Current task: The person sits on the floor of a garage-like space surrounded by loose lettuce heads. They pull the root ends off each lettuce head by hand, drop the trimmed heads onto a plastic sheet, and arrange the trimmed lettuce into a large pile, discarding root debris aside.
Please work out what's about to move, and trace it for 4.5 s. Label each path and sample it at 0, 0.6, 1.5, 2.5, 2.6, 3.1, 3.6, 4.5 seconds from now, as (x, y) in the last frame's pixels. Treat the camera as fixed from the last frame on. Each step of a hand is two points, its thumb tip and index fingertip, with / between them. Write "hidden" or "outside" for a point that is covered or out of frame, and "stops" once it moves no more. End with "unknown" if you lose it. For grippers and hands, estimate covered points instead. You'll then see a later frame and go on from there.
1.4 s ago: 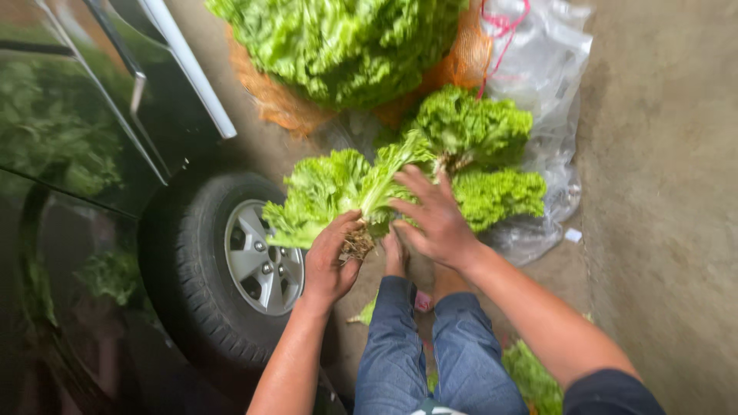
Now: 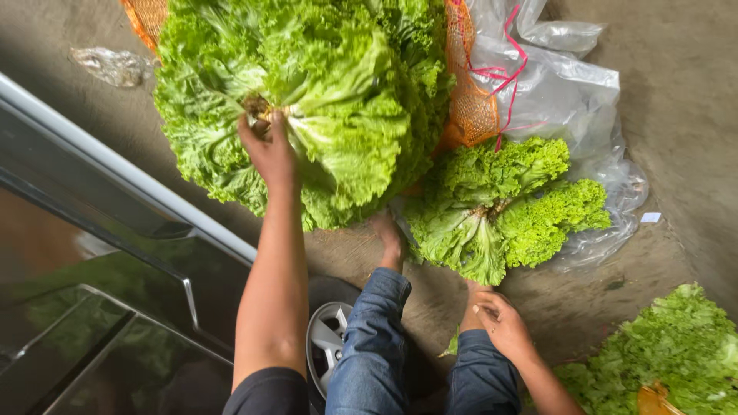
green lettuce head with root: (340, 124) (344, 130) (334, 97) stops
torn lettuce leaf: hidden hidden (365, 95) outside stops
left hand: (279, 102)/(251, 103) (342, 107)/(313, 72) (368, 112)/(336, 74) (389, 121)/(361, 85) (390, 121)/(363, 86) (391, 123)/(367, 93) stops
right hand: (471, 303)/(474, 288) (490, 279)/(491, 268) (388, 111)/(385, 107) (351, 42)/(342, 41) (358, 55)/(349, 52) outside (338, 37)/(326, 15) outside

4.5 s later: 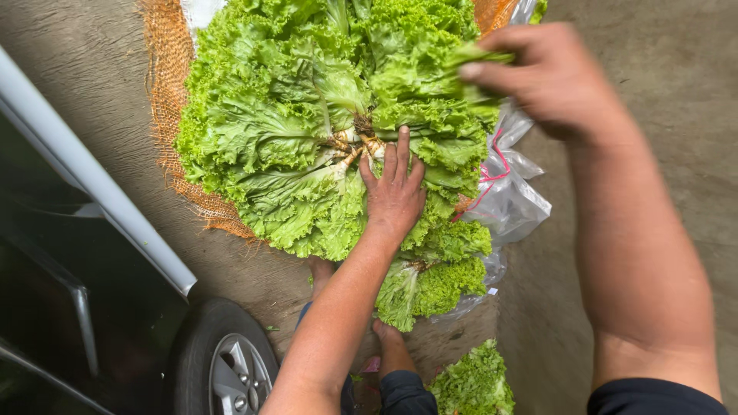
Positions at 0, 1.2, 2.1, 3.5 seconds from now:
small lettuce leaf piece: (479, 58) (530, 76) stops
small lettuce leaf piece: hidden hidden (415, 105) (494, 130)
left hand: (420, 188)/(415, 159) (411, 178)/(407, 168) (411, 174)/(408, 168) (412, 178)/(400, 163)
right hand: (479, 75)/(478, 65) (431, 114)/(427, 94) (419, 101)/(421, 99) (513, 132)/(511, 124)

